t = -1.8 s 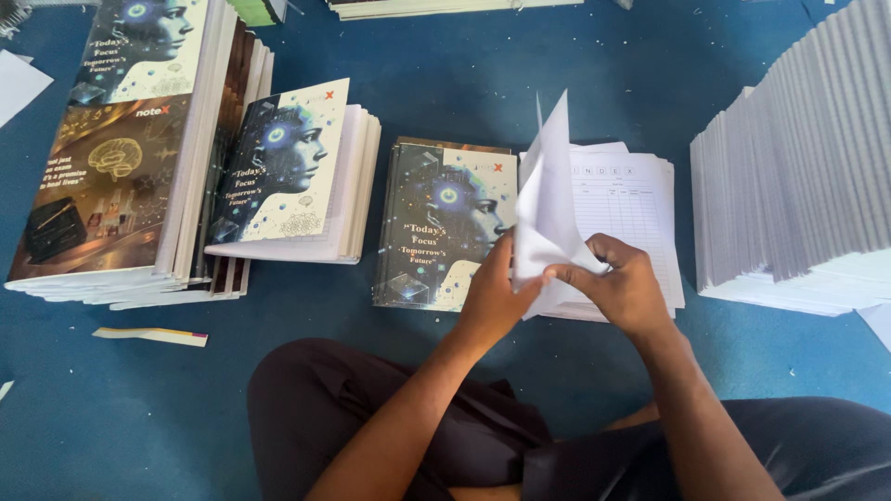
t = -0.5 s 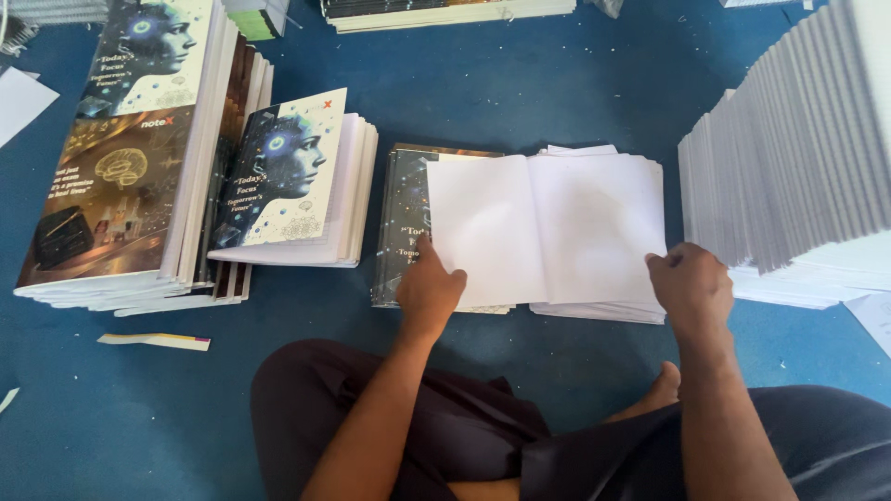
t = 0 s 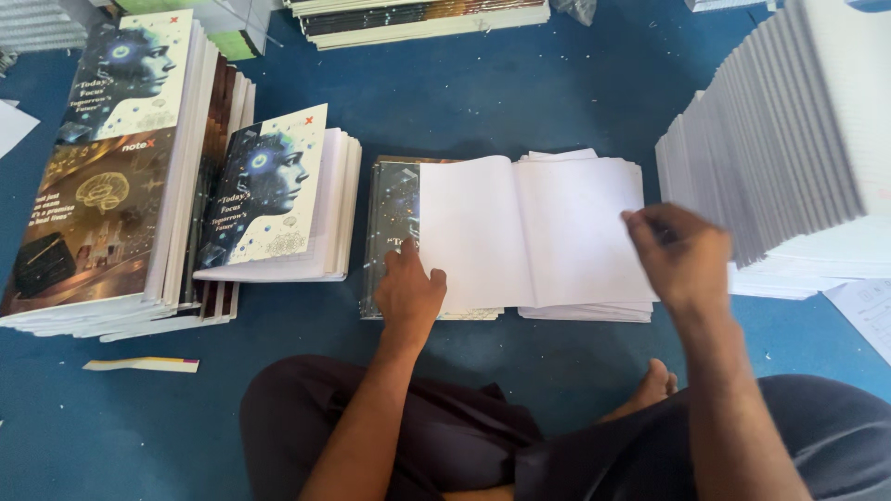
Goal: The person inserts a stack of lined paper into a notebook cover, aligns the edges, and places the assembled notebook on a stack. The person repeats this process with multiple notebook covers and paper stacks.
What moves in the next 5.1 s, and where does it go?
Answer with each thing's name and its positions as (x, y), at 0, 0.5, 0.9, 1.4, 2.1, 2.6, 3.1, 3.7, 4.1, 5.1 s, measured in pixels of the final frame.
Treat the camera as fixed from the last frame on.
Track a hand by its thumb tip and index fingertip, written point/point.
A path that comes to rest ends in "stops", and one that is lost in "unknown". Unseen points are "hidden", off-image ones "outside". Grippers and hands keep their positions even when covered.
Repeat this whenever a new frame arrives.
folded white index sheet: (529, 232) (541, 231) (541, 231) (541, 231) (541, 231) (541, 231) (541, 231) (541, 231) (491, 228) (501, 230)
bundle of lined paper: (856, 90) (864, 77) outside outside (763, 71) (639, 238) (604, 188) (593, 178) (616, 194) (594, 220)
left hand: (437, 272)/(408, 241) (450, 260)/(431, 231) (454, 260)/(441, 231) (460, 259)/(450, 231) (566, 183)/(561, 113) (559, 218)/(572, 163) (532, 195)/(524, 189) (506, 177)/(511, 175) (458, 253)/(422, 223) (458, 280)/(418, 241)
right hand: (634, 217)/(641, 217) (835, 166)/(887, 152) (828, 161)/(873, 153) (865, 153)/(864, 157) (793, 165)/(809, 156) (625, 230)/(643, 211) (657, 187)/(770, 125) (607, 225)/(609, 206) (646, 213)/(655, 202) (624, 233)/(636, 221)

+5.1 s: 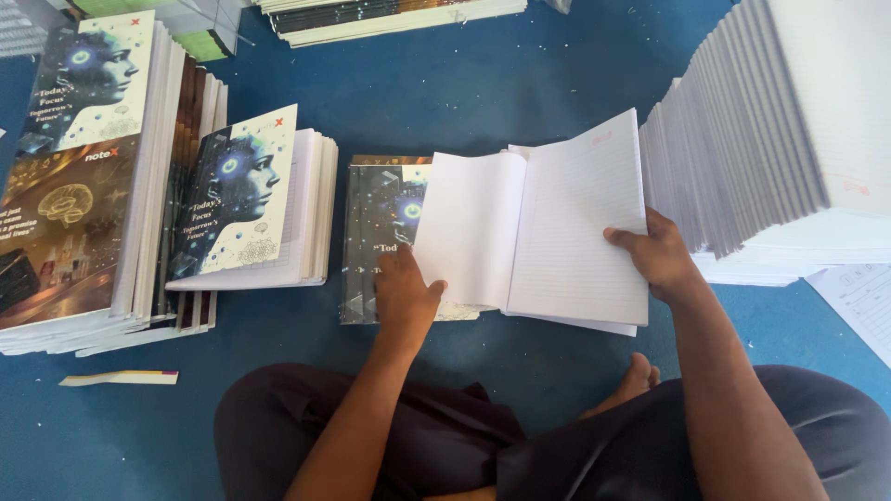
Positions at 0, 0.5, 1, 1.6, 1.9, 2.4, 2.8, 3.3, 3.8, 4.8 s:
folded white index sheet: (487, 232) (496, 229) (507, 225) (523, 221) (520, 224) (555, 226) (566, 225) (560, 220) (550, 221) (542, 224)
bundle of lined paper: (579, 223) (580, 226) (587, 226) (594, 226) (590, 228) (605, 226) (572, 225) (567, 220) (556, 221) (549, 223)
left hand: (445, 285)/(403, 246) (491, 282)/(454, 265) (526, 290)/(487, 239) (513, 326)/(534, 266) (510, 285)/(477, 230) (544, 302)/(537, 274) (497, 264)/(487, 236) (499, 259)/(480, 224) (484, 246)/(470, 212) (477, 242)/(463, 210)
right hand: (611, 233)/(623, 220) (611, 235)/(623, 224) (611, 235)/(627, 223) (609, 236)/(626, 225) (609, 237)/(626, 225) (604, 237)/(617, 226) (608, 234)/(607, 219) (609, 230)/(602, 214) (595, 238)/(590, 214) (588, 245)/(584, 214)

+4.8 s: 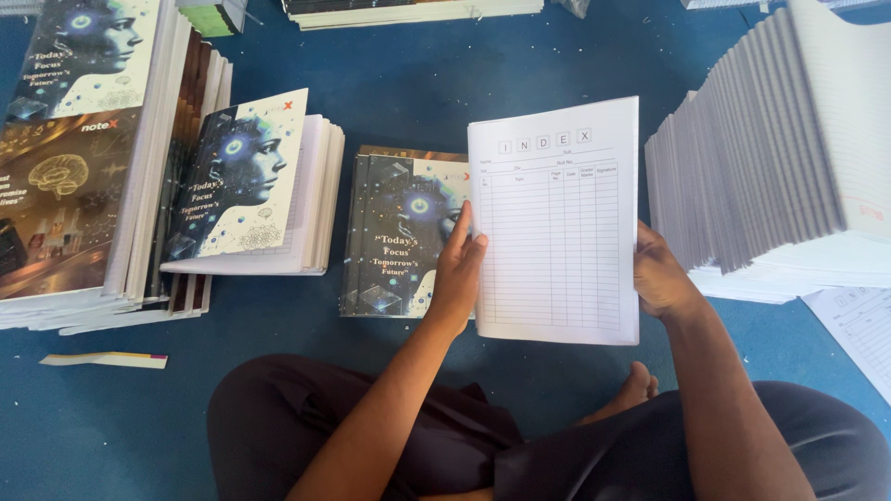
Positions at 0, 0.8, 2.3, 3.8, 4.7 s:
folded white index sheet: (555, 224) (554, 224) (541, 222) (569, 210) (591, 211)
bundle of lined paper: (557, 224) (555, 224) (542, 222) (569, 210) (591, 211)
left hand: (484, 239)/(470, 206) (484, 239)/(468, 206) (486, 241)/(498, 235) (460, 237)/(466, 236) (437, 319)/(438, 287)
right hand: (595, 248)/(592, 217) (594, 248)/(589, 218) (627, 218)/(590, 219) (598, 234)/(601, 209) (618, 233)/(624, 204)

